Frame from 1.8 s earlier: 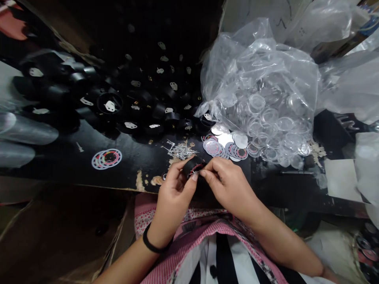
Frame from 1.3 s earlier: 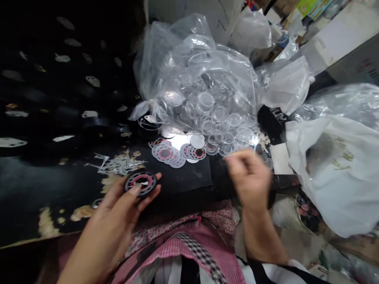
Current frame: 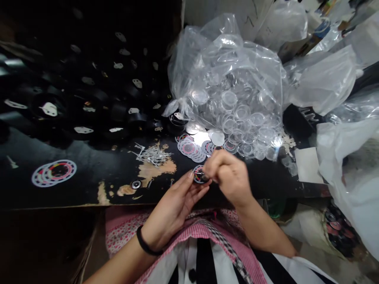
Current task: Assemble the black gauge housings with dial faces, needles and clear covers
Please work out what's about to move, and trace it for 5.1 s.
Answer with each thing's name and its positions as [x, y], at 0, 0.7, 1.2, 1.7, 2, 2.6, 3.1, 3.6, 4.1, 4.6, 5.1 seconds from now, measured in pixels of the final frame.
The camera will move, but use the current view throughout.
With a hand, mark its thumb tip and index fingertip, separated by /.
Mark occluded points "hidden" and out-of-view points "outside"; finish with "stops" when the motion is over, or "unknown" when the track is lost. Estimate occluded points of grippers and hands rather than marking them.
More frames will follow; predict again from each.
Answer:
black gauge housing: [200, 174] [200, 170] [190, 172] [198, 172] [198, 172] [198, 174] [197, 166] [195, 176] [149, 201] hidden hidden
clear round cover: hidden hidden hidden hidden hidden [238, 131] [206, 152] [195, 178] [151, 204] hidden hidden
left hand: [198, 170]/[202, 171] [194, 167]/[199, 163] [190, 170]/[192, 168] [192, 169]/[195, 164] [192, 169]/[198, 168] [193, 170]/[199, 169] [188, 166]/[197, 165] [196, 176]/[197, 161] [143, 206]/[144, 189] [119, 141]/[119, 123] [137, 169]/[152, 158]
right hand: [218, 166]/[217, 177] [225, 172]/[220, 170] [195, 170]/[196, 172] [238, 136]/[236, 131] [248, 132]/[244, 123] [234, 133]/[236, 124] [210, 154]/[209, 150] [197, 153]/[198, 164] [175, 166]/[178, 174] [170, 174]/[171, 180] [159, 183]/[150, 171]

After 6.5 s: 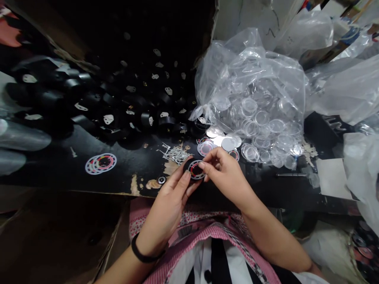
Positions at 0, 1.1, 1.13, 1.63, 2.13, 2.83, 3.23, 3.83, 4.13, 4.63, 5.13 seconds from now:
black gauge housing: [194, 169] [154, 179] [157, 176] [167, 174] [185, 167] [184, 173] [192, 173] [219, 176] [218, 175] stops
metal rod tool: [290, 175] [290, 175] [290, 175] [290, 175] [290, 175] [290, 175] [278, 175] [252, 173] [231, 172] [267, 175] [294, 177]
printed dial face: [197, 169] [154, 179] [157, 176] [168, 174] [187, 168] [191, 172] [192, 173] [219, 176] [218, 175] stops
white gauge needle: hidden hidden hidden hidden [189, 171] [188, 179] [193, 173] [210, 174] [218, 175] stops
left hand: [190, 168]/[194, 160] [158, 177]/[160, 171] [159, 176]/[163, 169] [168, 173]/[169, 162] [190, 170]/[188, 160] [191, 179]/[189, 167] [193, 173]/[195, 168] [217, 173]/[220, 173] [216, 172]/[220, 173] [215, 171]/[221, 173] [215, 170]/[218, 166]
right hand: [198, 163]/[204, 163] [176, 168]/[180, 168] [176, 169]/[179, 170] [189, 171]/[192, 175] [194, 170]/[194, 175] [193, 176]/[199, 186] [279, 163]/[276, 165] [233, 171]/[229, 180] [256, 181]/[251, 200] [281, 164]/[280, 166] [264, 174]/[258, 171]

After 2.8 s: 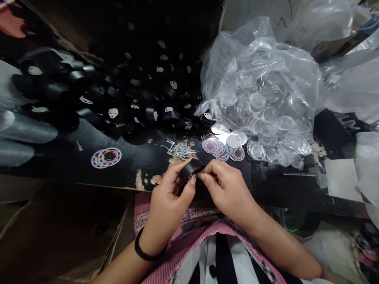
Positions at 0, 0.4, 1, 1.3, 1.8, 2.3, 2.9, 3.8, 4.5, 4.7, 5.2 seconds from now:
black gauge housing: [191, 169] [199, 169] [226, 173] [226, 172] [226, 170] [228, 169] [217, 168] [220, 158] [222, 173] [202, 179] hidden
metal rod tool: [298, 175] [286, 174] [262, 171] [244, 169] [282, 174] [302, 177] stops
clear round cover: hidden hidden hidden hidden hidden hidden hidden [221, 157] [222, 176] [203, 181] hidden
printed dial face: [198, 168] [199, 169] [226, 173] [226, 172] [226, 170] [228, 169] [218, 170] [220, 159] hidden hidden hidden
white gauge needle: [195, 175] [200, 169] [217, 171] [226, 172] [226, 170] [228, 169] hidden hidden hidden hidden hidden
left hand: [198, 175]/[196, 163] [200, 169]/[202, 164] [224, 171]/[228, 170] [223, 169]/[227, 170] [223, 168]/[228, 170] [223, 167]/[225, 163] [218, 170]/[217, 165] [210, 156]/[218, 156] [228, 174]/[226, 161] [202, 182]/[202, 169] [122, 129]/[98, 107]
right hand: [201, 173]/[207, 182] [292, 162]/[287, 164] [243, 169]/[239, 178] [270, 181]/[264, 200] [294, 163]/[293, 166] [275, 173]/[268, 170] [224, 170]/[223, 173] [221, 166]/[220, 162] [231, 148]/[228, 163] [208, 154]/[210, 169] [187, 169]/[187, 178]

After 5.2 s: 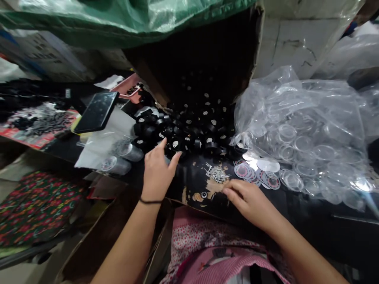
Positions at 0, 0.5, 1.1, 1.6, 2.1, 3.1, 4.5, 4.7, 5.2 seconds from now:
black gauge housing: hidden [218, 190] [218, 186] [225, 183] [236, 190] [209, 187] [227, 186] [230, 188] [227, 195]
printed dial face: hidden hidden hidden [246, 186] [238, 192] [209, 187] [228, 188] [232, 190] [220, 191]
white gauge needle: hidden hidden hidden hidden hidden hidden [230, 192] [233, 193] [230, 200]
left hand: [179, 156]/[168, 141] [221, 195]/[217, 177] [212, 180]/[220, 178] [221, 180]/[226, 176] [234, 192]/[236, 180] [204, 186]/[206, 179] [228, 190]/[227, 179] [233, 192]/[231, 182] [233, 199]/[229, 190]
right hand: [223, 190]/[222, 198] [224, 192]/[224, 190] [249, 169]/[247, 166] [248, 183]/[244, 174] [240, 187]/[244, 184] [221, 182]/[224, 184] [234, 190]/[235, 196] [237, 192]/[239, 198] [234, 198]/[241, 208]

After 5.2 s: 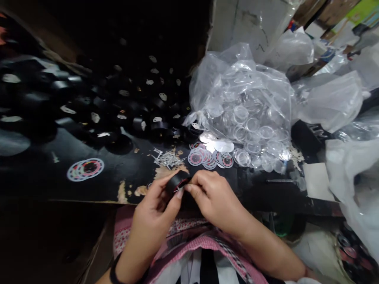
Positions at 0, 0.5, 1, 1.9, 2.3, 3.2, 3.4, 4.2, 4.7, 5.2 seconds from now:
black gauge housing: [177, 183] [155, 184] [176, 185] [201, 179] [209, 177] [211, 181] [207, 181] [203, 179] [204, 185] [74, 238]
clear round cover: hidden hidden hidden hidden hidden hidden hidden [229, 150] [204, 189] hidden
printed dial face: [169, 181] [155, 184] [176, 185] hidden hidden [211, 181] [209, 180] [203, 179] hidden hidden
white gauge needle: [181, 189] [157, 185] [177, 186] hidden hidden [212, 181] [210, 180] [202, 178] hidden hidden
left hand: [183, 187]/[180, 177] [156, 181]/[156, 179] [178, 182]/[180, 181] [213, 179]/[215, 177] [212, 178]/[215, 179] [207, 177]/[211, 173] [206, 180]/[207, 171] [198, 173]/[204, 174] [213, 190]/[208, 173] [106, 222]/[97, 202]
right hand: [185, 185]/[192, 195] [195, 195]/[194, 199] [276, 170]/[269, 163] [221, 180]/[214, 189] unknown

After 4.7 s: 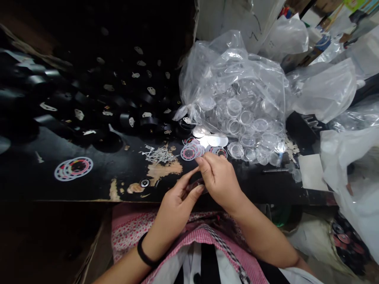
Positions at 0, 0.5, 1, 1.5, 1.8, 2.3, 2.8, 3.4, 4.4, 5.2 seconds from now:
black gauge housing: [196, 180] [61, 239] hidden hidden hidden hidden hidden hidden hidden hidden
black gauge housing: hidden hidden [157, 130] [172, 173] [174, 171] [172, 168] [183, 171] [185, 177] [187, 174] [188, 174]
printed dial face: hidden hidden [218, 153] [218, 155] [214, 152] [192, 162] [184, 173] [186, 177] stops
left hand: [205, 184]/[200, 167] [95, 221]/[85, 201] [164, 132]/[163, 125] [165, 167]/[174, 163] [164, 163]/[177, 160] [163, 166]/[172, 158] [176, 173]/[179, 163] [184, 178]/[186, 169] [187, 178]/[188, 168] [189, 179]/[188, 169]
right hand: [197, 157]/[200, 171] [182, 162]/[182, 170] [211, 163]/[211, 161] [221, 154]/[220, 151] [215, 149]/[215, 150] [195, 162]/[194, 161] [187, 165]/[196, 165] [185, 172]/[194, 169] [190, 170]/[197, 169] [190, 174]/[199, 168]

